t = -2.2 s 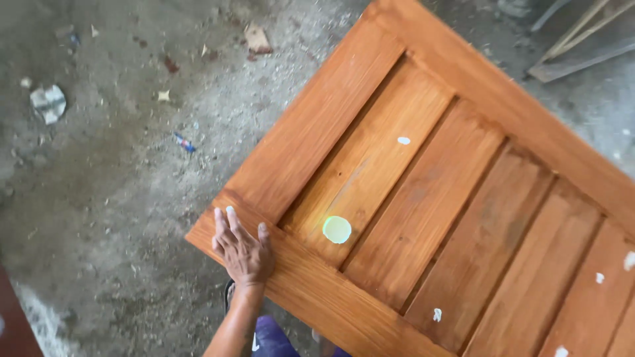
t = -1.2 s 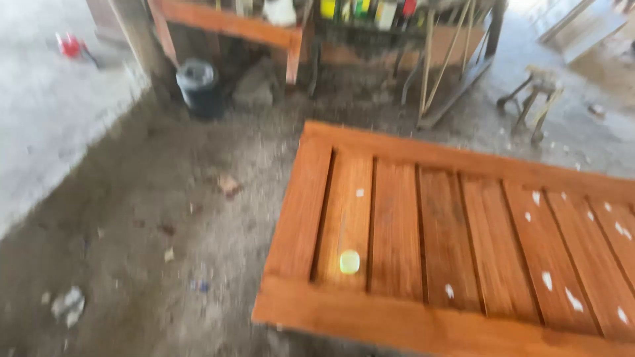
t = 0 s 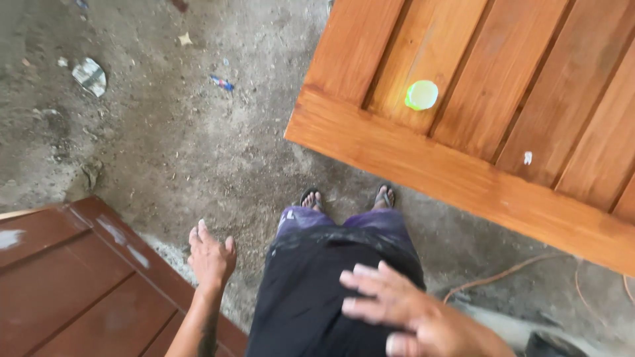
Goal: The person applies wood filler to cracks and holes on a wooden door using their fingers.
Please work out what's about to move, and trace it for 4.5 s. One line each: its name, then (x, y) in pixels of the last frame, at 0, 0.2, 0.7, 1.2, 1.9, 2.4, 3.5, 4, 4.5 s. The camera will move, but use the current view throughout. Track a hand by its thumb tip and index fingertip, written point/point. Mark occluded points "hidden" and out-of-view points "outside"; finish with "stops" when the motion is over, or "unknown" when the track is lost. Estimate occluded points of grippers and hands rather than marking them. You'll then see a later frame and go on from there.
small green cup of wood filler: (422, 95) (422, 95) (422, 95) (422, 95) (417, 50) (426, 31) (411, 39) stops
left hand: (229, 238)/(197, 221) (230, 232)/(197, 216) (269, 110)/(235, 88) (290, 30)/(258, 35) (295, 32)/(265, 35) (287, 37)/(258, 39) unknown
right hand: (387, 355)/(346, 320) (416, 307)/(394, 272) (421, 205)/(439, 186) (399, 99)/(439, 76) (407, 51)/(436, 32) (412, 29)/(441, 9) outside outside (466, 13)/(486, 1)

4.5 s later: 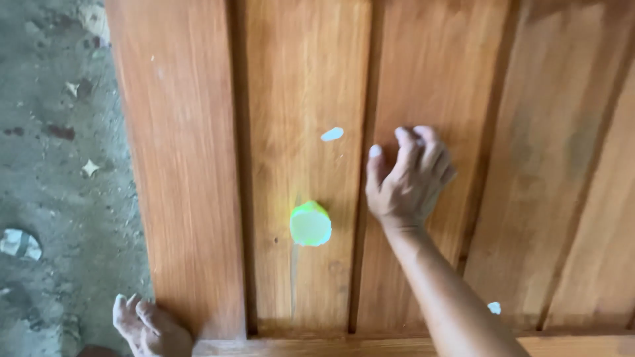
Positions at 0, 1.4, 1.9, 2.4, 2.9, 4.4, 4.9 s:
small green cup of wood filler: (311, 224) (346, 229) (392, 297) (394, 287) (389, 286) (390, 275) (389, 278)
left hand: (136, 310)/(113, 308) (150, 301)/(121, 293) (285, 294)/(257, 259) (303, 280)/(281, 245) (302, 277)/(284, 236) (382, 188)/(380, 164) (387, 195)/(382, 158)
right hand: (376, 150)/(400, 131) (332, 246)/(355, 218) (372, 307)/(406, 292) (377, 299)/(410, 277) (373, 294)/(406, 273) (376, 285)/(406, 267) (375, 284)/(408, 266)

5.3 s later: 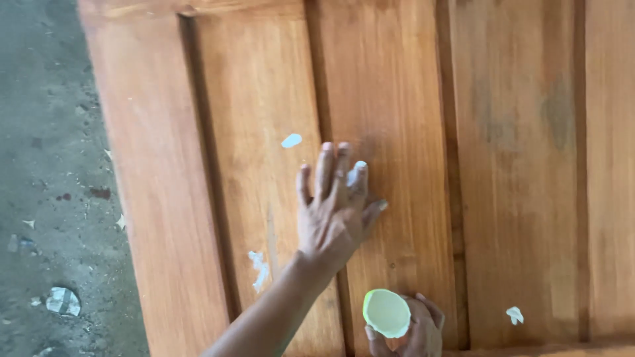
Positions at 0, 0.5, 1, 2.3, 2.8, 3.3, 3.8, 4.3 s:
small green cup of wood filler: (386, 312) (383, 311) (377, 306) (379, 305) (485, 143) (485, 98) (492, 91) (490, 92)
left hand: (380, 206)/(358, 166) (317, 308)/(311, 277) (380, 347)/(372, 307) (403, 334)/(386, 295) (480, 155)/(474, 134) (422, 93)/(429, 73) (406, 79)/(422, 50) (406, 93)/(425, 60)
right hand: (372, 317)/(403, 300) (367, 319)/(401, 298) (367, 323)/(399, 295) (374, 316)/(400, 282) (461, 165)/(504, 121) (463, 119)/(502, 79) (467, 111)/(510, 72) (466, 112)/(509, 72)

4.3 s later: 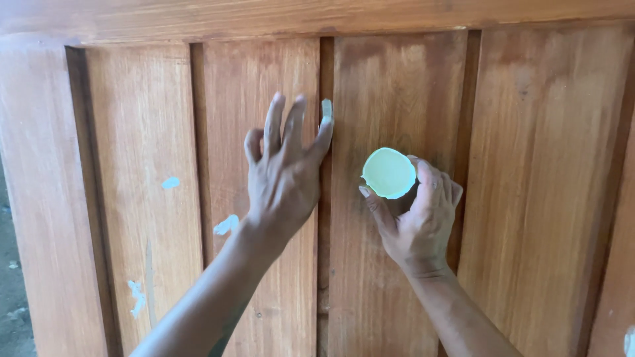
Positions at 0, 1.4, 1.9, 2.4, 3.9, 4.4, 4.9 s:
left hand: (305, 157)/(328, 124) (312, 152)/(323, 118) (369, 210)/(368, 179) (373, 213)/(359, 199) (302, 335)/(312, 306) (300, 339)/(310, 310) (308, 330)/(310, 297)
right hand: (363, 189)/(410, 156) (359, 193)/(408, 163) (366, 205)/(405, 172) (377, 217)/(404, 174) (366, 206)/(406, 169) stops

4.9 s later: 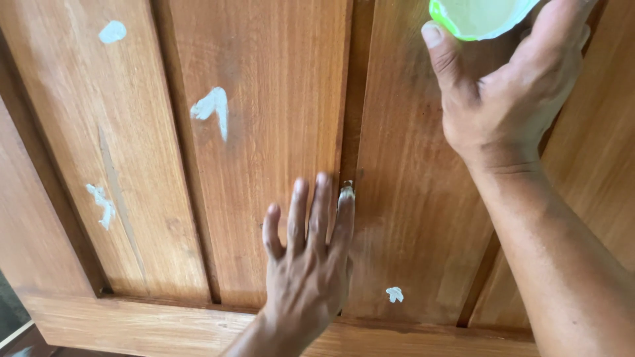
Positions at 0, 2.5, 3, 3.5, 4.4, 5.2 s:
small green cup of wood filler: (482, 12) hidden hidden outside outside outside
left hand: (339, 240)/(342, 202) (351, 264)/(330, 209) (260, 356)/(236, 325) outside outside outside/(303, 347)

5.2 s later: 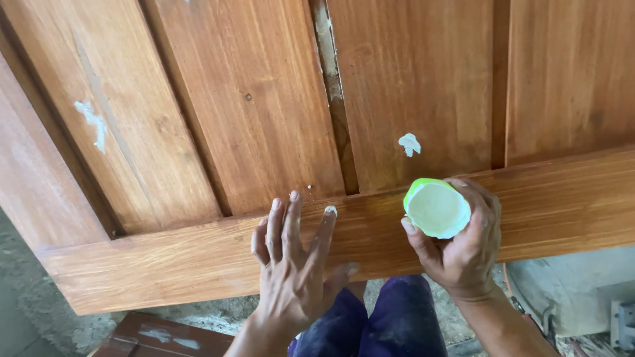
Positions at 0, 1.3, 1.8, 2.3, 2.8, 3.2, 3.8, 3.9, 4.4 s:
small green cup of wood filler: (437, 207) (439, 208) (400, 277) (302, 327) (200, 337) (223, 322) (230, 314) (228, 316) (218, 315)
left hand: (353, 266)/(330, 214) outside/(389, 319) (399, 356)/(369, 316) outside/(295, 338) outside (121, 345)/(97, 330) (148, 356)/(113, 344) (161, 354)/(126, 337) (181, 339)/(146, 322)
right hand: (403, 217)/(456, 183) (406, 227)/(458, 202) (377, 286)/(414, 259) (302, 339)/(303, 305) (202, 355)/(190, 315) (223, 334)/(216, 299) (231, 326)/(221, 290) (230, 327)/(219, 292) (215, 326)/(213, 291)

